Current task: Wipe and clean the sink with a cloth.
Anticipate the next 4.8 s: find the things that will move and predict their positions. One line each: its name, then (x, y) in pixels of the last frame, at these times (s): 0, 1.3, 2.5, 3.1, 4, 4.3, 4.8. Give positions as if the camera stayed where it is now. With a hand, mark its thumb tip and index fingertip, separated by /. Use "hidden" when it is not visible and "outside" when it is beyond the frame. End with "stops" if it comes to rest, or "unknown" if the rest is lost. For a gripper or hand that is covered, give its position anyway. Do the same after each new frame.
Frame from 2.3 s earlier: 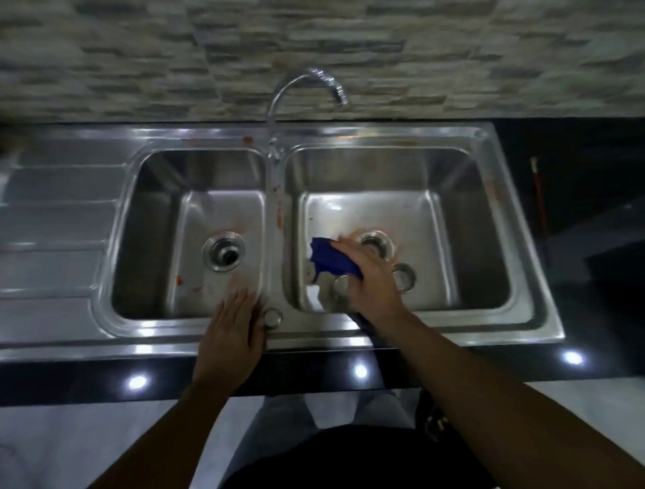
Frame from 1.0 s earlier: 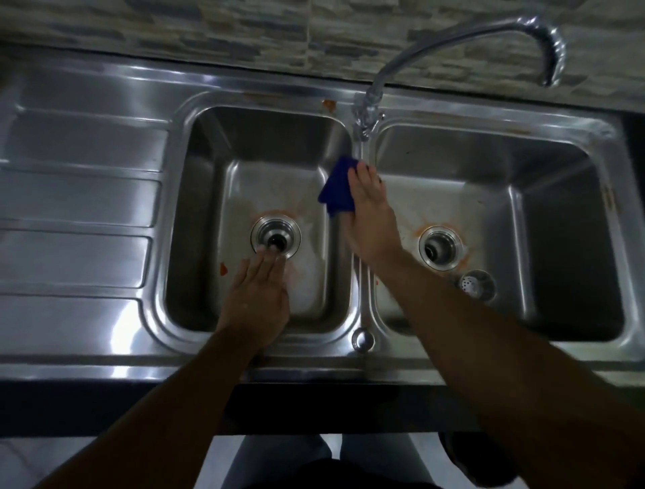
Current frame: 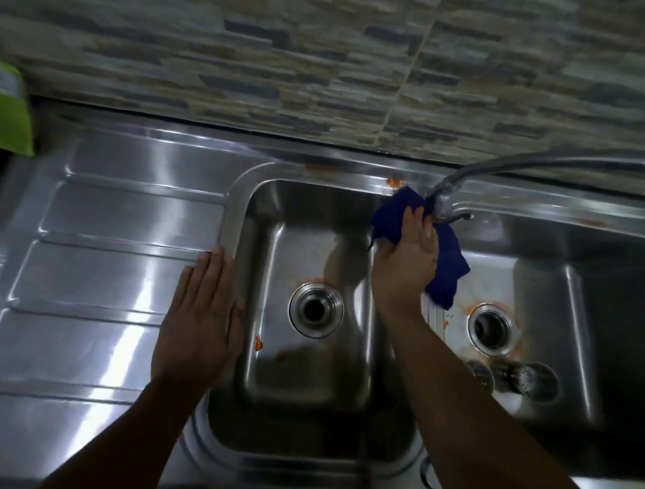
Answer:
blue cloth: (423, 242) (285, 177) (209, 319) outside (365, 319) (345, 273) (283, 241)
left hand: (238, 300)/(226, 258) (231, 300)/(225, 260) (143, 364)/(142, 315) (161, 370)/(149, 323) (225, 277)/(215, 239) (219, 271)/(218, 237) (218, 270)/(220, 237)
right hand: (391, 243)/(414, 209) (274, 194)/(256, 161) (246, 339)/(207, 307) outside (370, 309)/(360, 297) (332, 255)/(350, 241) (260, 261)/(270, 233)

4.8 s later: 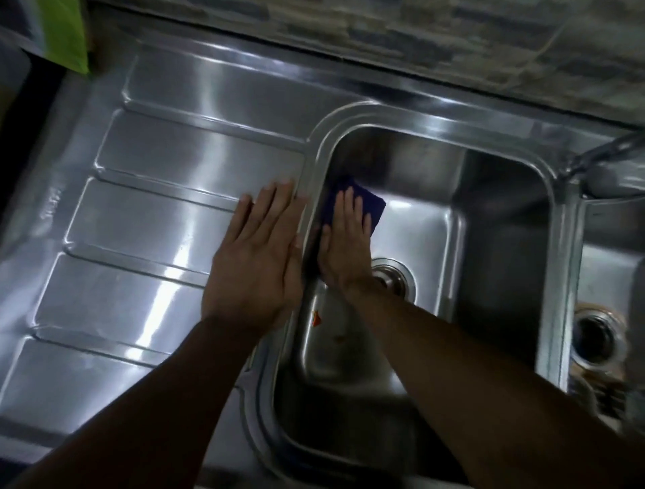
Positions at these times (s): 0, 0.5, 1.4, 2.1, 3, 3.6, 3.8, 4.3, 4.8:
blue cloth: (355, 207) (389, 225) (424, 272) (351, 236) (333, 312) (427, 306) (425, 342) (585, 454) (623, 290)
left hand: (297, 235)/(298, 194) (294, 233)/(298, 193) (295, 236)/(300, 193) (295, 239)/(299, 195) (292, 238)/(299, 193) (294, 242)/(298, 196) (304, 258)/(302, 207) outside/(461, 444) (576, 361)/(571, 308)
right hand: (326, 227)/(339, 196) (367, 238)/(383, 201) (391, 276)/(424, 243) (336, 258)/(343, 215) (345, 368)/(313, 322) (409, 330)/(408, 291) (421, 373)/(414, 320) outside/(593, 440) outside

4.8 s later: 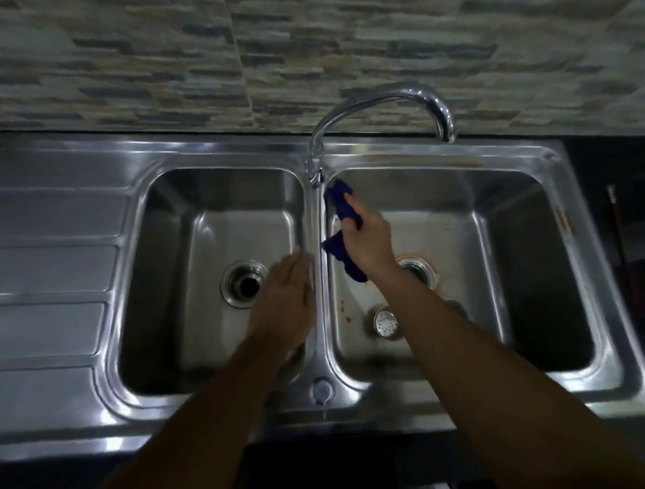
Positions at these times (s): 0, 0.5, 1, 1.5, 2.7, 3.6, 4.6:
blue cloth: (344, 230) (399, 163) (421, 167) (460, 165) (554, 197) (366, 340) (412, 230)
left hand: (307, 278)/(305, 248) (343, 237)/(329, 207) (344, 236)/(332, 206) (341, 244)/(332, 210) (476, 364)/(468, 337) (314, 338)/(313, 297) (341, 244)/(331, 214)
right hand: (352, 219)/(351, 193) (417, 189)/(411, 150) (414, 186)/(418, 151) (469, 196)/(464, 151) (555, 228)/(561, 188) (389, 384)/(374, 335) (404, 236)/(414, 216)

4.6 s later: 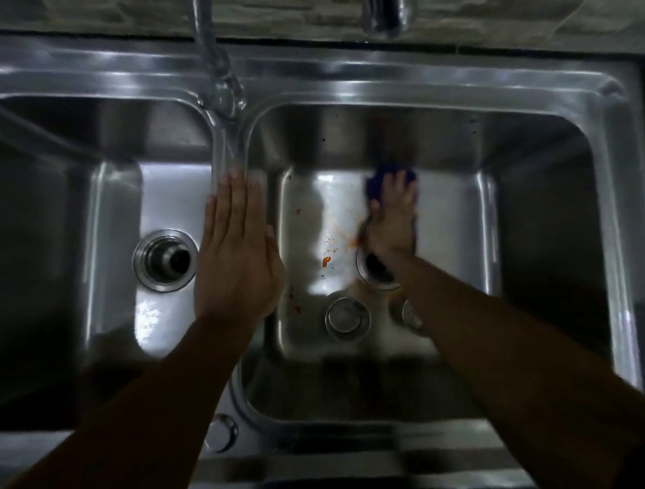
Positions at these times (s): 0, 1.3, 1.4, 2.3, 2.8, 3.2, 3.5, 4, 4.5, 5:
blue cloth: (391, 197) (344, 229) (384, 211) (451, 223) (475, 268) (477, 271) (476, 268) (473, 268) (480, 267) (466, 276)
metal sink strainer basket: (413, 316) (413, 316) (413, 316) (413, 316) (426, 313) (428, 284) (433, 204) (441, 188) (436, 195) (436, 195)
metal sink strainer basket: (347, 318) (347, 318) (347, 318) (347, 318) (347, 318) (347, 318) (347, 318) (347, 318) (347, 318) (357, 308)
left hand: (261, 225)/(248, 178) (261, 223)/(250, 180) (261, 225)/(249, 180) (270, 227)/(250, 182) (422, 334)/(430, 273) (440, 314)/(431, 264) (445, 233)/(432, 183) (450, 215)/(436, 167) (429, 247)/(395, 202) (368, 333)/(350, 283)
right hand: (379, 204)/(396, 177) (352, 253)/(328, 234) (391, 232)/(377, 207) (434, 236)/(441, 203) (467, 304)/(463, 258) (462, 300)/(460, 259) (454, 295)/(458, 256) (447, 300)/(459, 256) (455, 290)/(460, 257) (447, 305)/(451, 262)

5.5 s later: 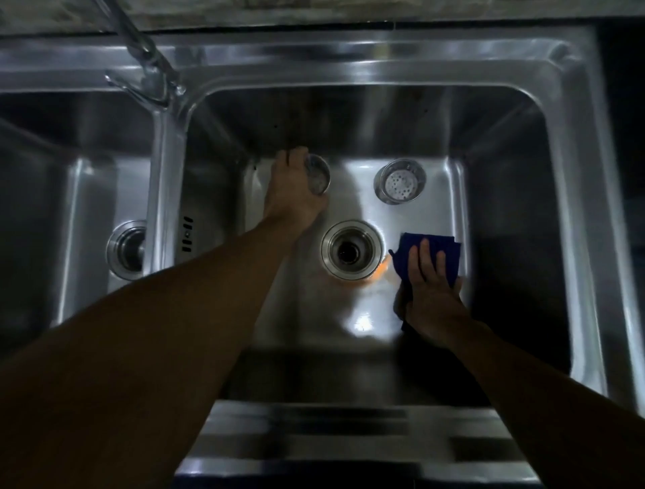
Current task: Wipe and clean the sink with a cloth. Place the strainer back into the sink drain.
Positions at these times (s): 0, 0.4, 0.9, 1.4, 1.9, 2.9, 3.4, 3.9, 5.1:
blue cloth: (427, 261) (427, 258) (416, 263) (304, 272) (265, 301) (371, 290) (376, 329) (238, 358) outside
left hand: (326, 198)/(304, 152) (333, 191)/(296, 145) (233, 190)/(234, 163) (178, 225)/(175, 180) (173, 225)/(178, 181) (175, 231)/(181, 185) (176, 228)/(185, 184) (185, 236)/(188, 191) (541, 403)/(535, 419)
right hand: (406, 289)/(416, 246) (406, 289)/(415, 245) (402, 300)/(401, 250) (305, 307)/(300, 278) (280, 337)/(250, 320) (402, 325)/(366, 295) (387, 350)/(373, 318) (259, 373)/(255, 351) (635, 445)/(604, 418)

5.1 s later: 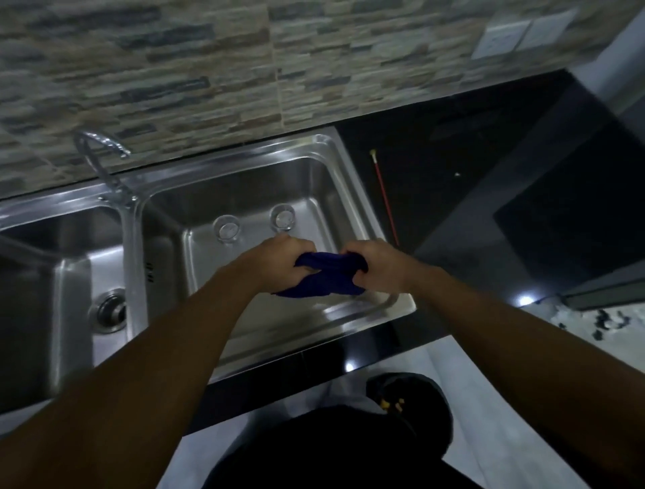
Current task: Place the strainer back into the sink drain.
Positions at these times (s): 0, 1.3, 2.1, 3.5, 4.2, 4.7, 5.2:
blue cloth: (324, 274) (458, 272) (441, 262) hidden hidden hidden hidden
metal sink strainer basket: (283, 218) (283, 218) (283, 218) (259, 264) (253, 270) stops
metal sink strainer basket: (228, 229) (228, 229) (228, 229) (228, 229) (228, 229) (223, 232) (159, 240)
left hand: (312, 267)/(310, 273) (425, 277)/(422, 249) (172, 263)/(172, 232) (149, 268)/(147, 246) (150, 266)/(149, 247) (151, 269)/(147, 247) (73, 271)/(92, 254)
right hand: (359, 275)/(342, 268) (444, 274)/(452, 243) (292, 266)/(287, 239) (254, 278)/(260, 249) (236, 253)/(241, 230) (207, 246)/(223, 219) (134, 259)/(150, 222)

